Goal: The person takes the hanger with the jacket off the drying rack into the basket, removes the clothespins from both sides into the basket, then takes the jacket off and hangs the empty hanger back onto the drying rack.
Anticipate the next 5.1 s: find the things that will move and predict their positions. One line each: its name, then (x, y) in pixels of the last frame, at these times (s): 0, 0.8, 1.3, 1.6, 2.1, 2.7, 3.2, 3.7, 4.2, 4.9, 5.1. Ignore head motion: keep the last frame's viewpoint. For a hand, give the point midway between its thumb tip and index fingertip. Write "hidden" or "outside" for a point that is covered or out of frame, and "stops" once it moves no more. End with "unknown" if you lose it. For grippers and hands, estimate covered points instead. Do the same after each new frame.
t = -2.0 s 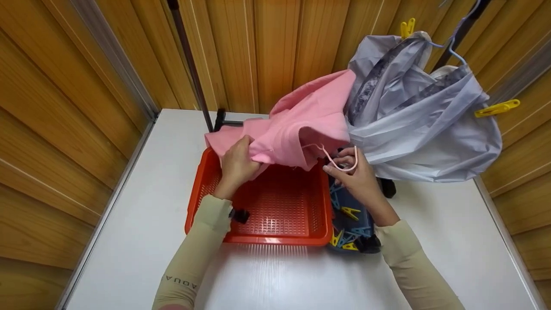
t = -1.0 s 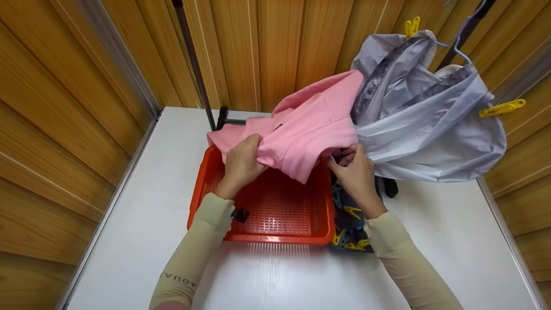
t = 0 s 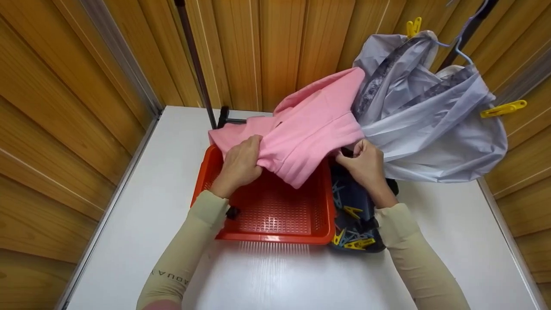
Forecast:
pink wire hanger: hidden hidden hidden hidden hidden (304, 179) (300, 177) (301, 169) (301, 163) stops
left hand: (264, 155) (260, 156) (259, 157) (256, 156) (254, 151) (246, 142) (248, 146) (254, 146) (270, 160) (282, 175) (284, 170)
right hand: (351, 157) (359, 156) (365, 156) (365, 157) (365, 159) (370, 164) (369, 166) (370, 164) (368, 162) (364, 164) (362, 165)

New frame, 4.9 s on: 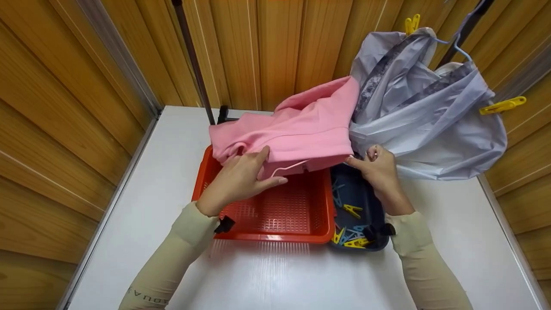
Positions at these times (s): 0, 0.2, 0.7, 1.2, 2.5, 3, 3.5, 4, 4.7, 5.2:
pink jacket: (293, 129) (293, 129) (292, 128) (292, 128) (291, 133) (288, 142) (286, 144) stops
pink wire hanger: (301, 161) (303, 159) (307, 156) (308, 155) (313, 155) (309, 157) (304, 157) (299, 157) (290, 160) (283, 141)
left hand: (281, 174) (282, 169) (277, 158) (273, 154) (269, 162) (273, 182) (261, 188) (252, 188) (237, 186) (225, 176)
right hand: (363, 162) (361, 163) (358, 163) (365, 154) (342, 146) (344, 148) (346, 150) (348, 150) (353, 152) (355, 153)

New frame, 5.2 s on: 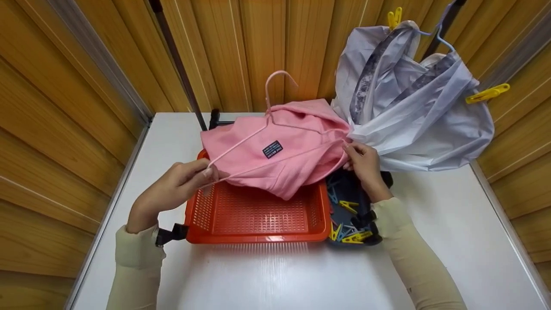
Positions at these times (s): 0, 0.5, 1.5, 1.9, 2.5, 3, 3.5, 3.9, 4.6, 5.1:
pink wire hanger: (274, 141) (255, 102) (220, 55) (214, 50) (216, 57) (211, 59) (207, 62) (205, 64) (198, 64) (207, 57)
left hand: (218, 181) (213, 159) (201, 117) (199, 111) (200, 113) (192, 113) (196, 121) (192, 119) (175, 110) (213, 119)
right hand: (347, 148) (347, 150) (347, 150) (348, 151) (343, 157) (343, 159) (341, 161) (344, 156) (343, 136) (338, 125)

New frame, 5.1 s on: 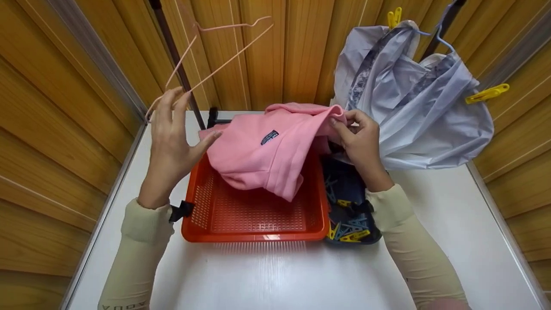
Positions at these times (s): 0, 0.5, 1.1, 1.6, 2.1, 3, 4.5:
pink jacket: (275, 146) (274, 143) (275, 138) (277, 132) (279, 123) (276, 122) (272, 131)
left hand: (212, 117) (265, 158) (272, 155) (265, 142) (264, 129) (278, 122) (297, 124)
right hand: (339, 124) (338, 107) (339, 98) (342, 101) (348, 106) (319, 115) (292, 133)

